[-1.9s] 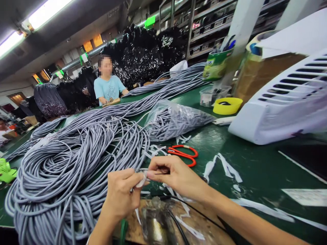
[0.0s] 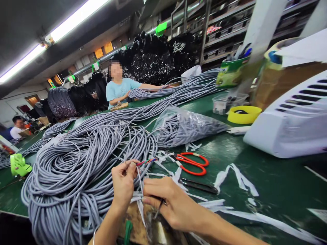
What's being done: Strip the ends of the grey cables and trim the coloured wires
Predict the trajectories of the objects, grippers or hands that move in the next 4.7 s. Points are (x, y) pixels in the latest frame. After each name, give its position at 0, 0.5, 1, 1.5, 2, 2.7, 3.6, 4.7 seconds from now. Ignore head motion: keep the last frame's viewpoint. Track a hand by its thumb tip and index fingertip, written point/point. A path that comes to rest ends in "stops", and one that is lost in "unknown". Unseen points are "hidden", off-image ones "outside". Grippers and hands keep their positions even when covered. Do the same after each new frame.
grey cable: (134, 166) (140, 161) (136, 167) (132, 167) (136, 169) (141, 168) (141, 169) (131, 160)
red-handled scissors: (188, 162) (188, 162) (188, 162) (188, 162) (188, 162) (188, 162) (188, 162) (189, 149)
black thread snips: (197, 185) (189, 171) (185, 162) (150, 163) (161, 161) (161, 168) (161, 169) (167, 168)
thin metal pick tool: (159, 206) (170, 198) hidden hidden hidden hidden hidden hidden
white wrapping strip: (140, 180) (155, 165) (151, 168) (155, 171) (166, 170) hidden hidden hidden
left hand: (139, 160)/(142, 165) (140, 162)/(143, 154) (137, 167)/(134, 159) (130, 163)/(132, 158) (135, 165)/(137, 159) (141, 163)/(149, 164) (141, 164)/(144, 169) (132, 162)/(135, 161)
right hand: (144, 193)/(155, 208) (164, 189)/(166, 191) (190, 163)/(183, 161) (141, 166)/(138, 159) (147, 159)/(144, 159) (147, 164)/(153, 175) (147, 168)/(153, 179) (185, 149)/(189, 151)

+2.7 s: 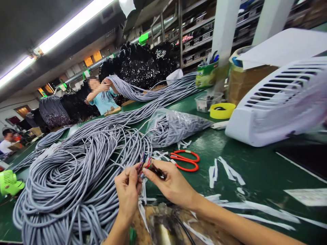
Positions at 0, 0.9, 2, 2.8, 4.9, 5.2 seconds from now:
grey cable: (138, 173) (138, 174) (127, 166) (137, 175) hidden hidden
red-handled scissors: (181, 159) (181, 159) (180, 149) (159, 172) (181, 168) (184, 163)
left hand: (137, 167)/(145, 168) (137, 168)/(141, 174) (128, 168)/(132, 167) (136, 172)/(144, 182) unknown
right hand: (143, 168)/(150, 179) (143, 172)/(150, 182) (176, 150)/(181, 151) (150, 173)/(152, 171) (171, 163)/(170, 161) (172, 194)/(166, 201)

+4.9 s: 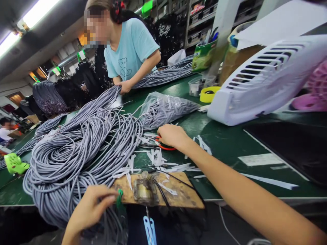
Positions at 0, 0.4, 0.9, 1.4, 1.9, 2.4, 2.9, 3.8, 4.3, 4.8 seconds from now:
grey cable: hidden (129, 143) (76, 136) (110, 138) (132, 144) (133, 141) (130, 143) (129, 145) (132, 146) (132, 145)
thin metal pick tool: hidden (147, 166) (138, 152) (134, 145) (148, 136) (145, 138) (144, 145) (141, 146) stops
right hand: (156, 140)/(156, 140) (154, 163)/(148, 169) (150, 160)/(141, 157) (130, 144)/(125, 149) (138, 135)/(140, 141) (135, 135)/(135, 138) (136, 141)/(133, 147) (136, 142)/(136, 146) stops

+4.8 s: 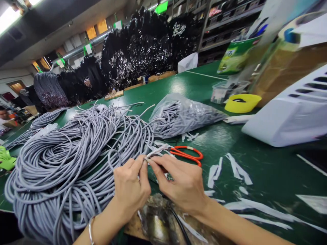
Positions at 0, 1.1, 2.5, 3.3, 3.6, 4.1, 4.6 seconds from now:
grey cable: (146, 159) (146, 159) (141, 158) (141, 157) (142, 157) (146, 157) (130, 151)
left hand: (143, 162)/(146, 156) (144, 161)/(147, 157) (140, 161)/(145, 158) (138, 159)/(143, 158) (140, 160)/(143, 157) (141, 161)/(145, 156) (131, 152)/(133, 146)

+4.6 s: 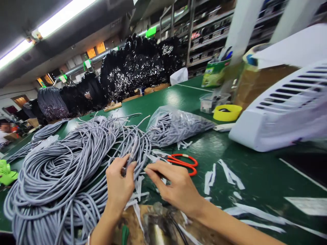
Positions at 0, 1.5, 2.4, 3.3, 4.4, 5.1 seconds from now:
grey cable: (130, 160) (131, 163) (141, 169) (141, 168) (145, 168) hidden
thin metal pick tool: (157, 174) hidden (162, 175) (163, 174) (166, 177) hidden
left hand: (131, 160)/(133, 155) (130, 164)/(135, 171) (138, 167)/(143, 180) (137, 165)/(143, 176) (143, 170)/(149, 179) unknown
right hand: (149, 172)/(147, 177) (152, 195)/(147, 202) (150, 169)/(148, 177) (150, 167)/(147, 174) (151, 169)/(148, 178) (151, 195)/(145, 203)

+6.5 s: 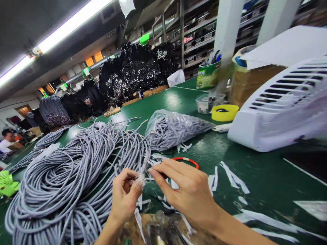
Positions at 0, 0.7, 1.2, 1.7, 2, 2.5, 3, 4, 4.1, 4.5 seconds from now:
grey cable: (140, 178) (138, 178) (139, 176) (143, 172) (146, 175) (137, 172) (139, 172) (136, 181) (136, 182) (130, 177)
thin metal pick tool: (161, 174) hidden hidden (159, 180) (170, 171) (155, 186) (159, 185) (157, 198) (158, 200) (150, 194)
left hand: (143, 178)/(140, 183) (140, 179)/(145, 181) (134, 172)/(139, 173) (148, 177)/(148, 174) (147, 178)/(150, 178) (140, 174)/(142, 175) (141, 176)/(143, 176) (135, 174)/(140, 189) (134, 173)/(137, 188) (128, 173)/(131, 185)
right hand: (153, 168)/(153, 175) (153, 183)/(148, 188) (146, 194)/(146, 205) (146, 172)/(147, 169) (154, 162)/(155, 172) (144, 177)/(144, 190) (147, 175)/(147, 189) (146, 188)/(144, 200) (146, 193)/(143, 202) (139, 185)/(137, 193)

